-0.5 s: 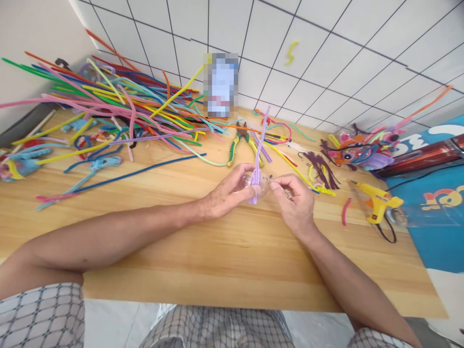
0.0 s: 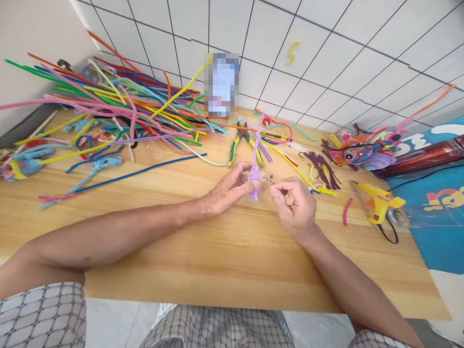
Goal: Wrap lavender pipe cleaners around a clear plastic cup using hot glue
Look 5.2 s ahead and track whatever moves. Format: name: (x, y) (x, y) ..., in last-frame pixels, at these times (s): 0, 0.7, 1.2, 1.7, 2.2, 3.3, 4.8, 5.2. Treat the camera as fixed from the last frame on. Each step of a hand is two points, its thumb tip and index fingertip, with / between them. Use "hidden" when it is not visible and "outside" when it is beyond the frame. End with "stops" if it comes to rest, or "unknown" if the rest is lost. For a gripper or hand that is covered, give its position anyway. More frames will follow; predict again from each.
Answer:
right hand: (272, 189)/(272, 193) (261, 194)/(263, 188) (266, 189)/(268, 178) (261, 190)/(269, 176) (271, 183)/(271, 181) (283, 181)/(286, 183) (293, 171)/(293, 168) (279, 181)/(282, 187)

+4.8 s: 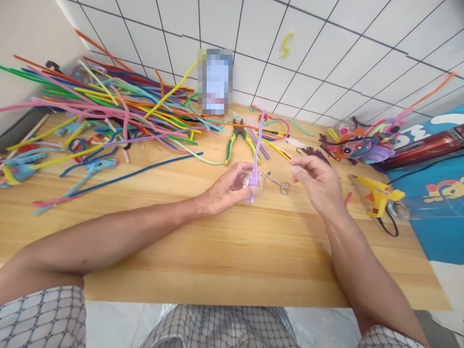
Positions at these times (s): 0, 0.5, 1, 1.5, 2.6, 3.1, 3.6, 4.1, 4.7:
clear plastic cup wrapped with lavender pipe cleaner: hidden (253, 183) (245, 170) (247, 175) (249, 175) stops
right hand: (290, 167)/(290, 164) (276, 177)/(279, 184) (276, 181)/(276, 178) (263, 186)/(260, 191) (256, 211)/(254, 193) (261, 206)/(257, 192) (260, 205)/(257, 188) (267, 209)/(264, 194) (270, 194)/(269, 198)

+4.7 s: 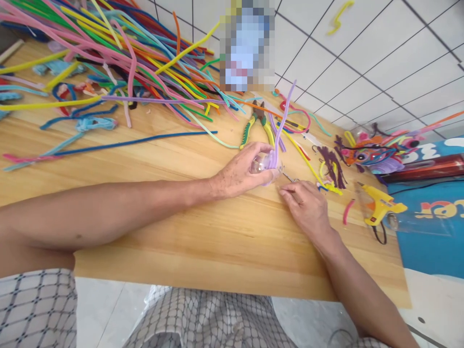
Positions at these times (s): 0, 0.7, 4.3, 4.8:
right hand: (282, 189)/(280, 192) (280, 185)/(279, 188) (306, 243)/(315, 224) (288, 245)/(304, 216)

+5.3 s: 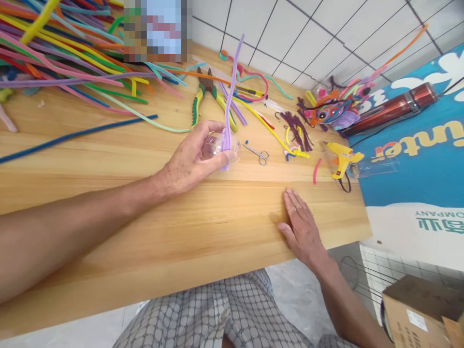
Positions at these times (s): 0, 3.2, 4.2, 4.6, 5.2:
yellow pipe cleaner with bent end: (280, 139) (280, 139) (297, 104) (280, 99) (280, 99)
small bent blue pipe cleaner piece: (289, 157) (289, 157) (289, 157) (289, 157) (293, 106)
right hand: (277, 222)/(286, 194) (296, 153)/(289, 150) (328, 76)/(329, 76) (326, 68)/(328, 55) (291, 118)/(289, 117)

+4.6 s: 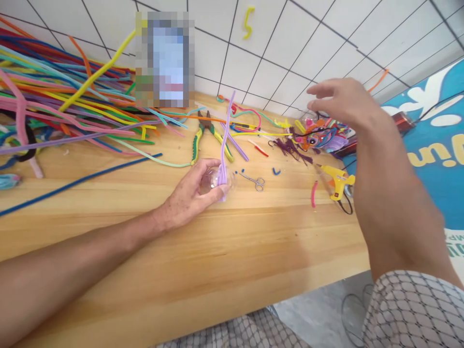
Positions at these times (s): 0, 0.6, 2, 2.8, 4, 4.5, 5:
small bent blue pipe cleaner piece: (276, 172) (278, 143) hidden hidden hidden hidden hidden
left hand: (225, 187)/(222, 168) (227, 187)/(222, 168) (227, 194)/(233, 171) (226, 201)/(231, 170) (227, 196)/(230, 167) (223, 204)/(228, 164) (227, 197)/(231, 167)
right hand: (307, 106)/(307, 96) (283, 145)/(281, 144) (224, 179)/(225, 170) (225, 181)/(230, 177) (223, 183)/(231, 173) (224, 180)/(230, 172) (226, 179)/(230, 171)

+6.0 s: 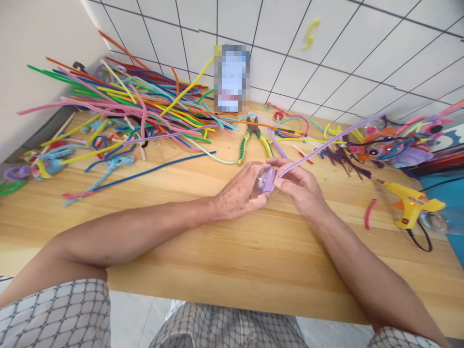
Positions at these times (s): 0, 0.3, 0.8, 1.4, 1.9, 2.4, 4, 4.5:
left hand: (266, 195)/(274, 170) (266, 197)/(274, 169) (264, 200)/(277, 169) (261, 198)/(279, 164) (262, 197)/(278, 165) (263, 197)/(277, 166) (266, 187)/(267, 166) (269, 175)/(260, 160)

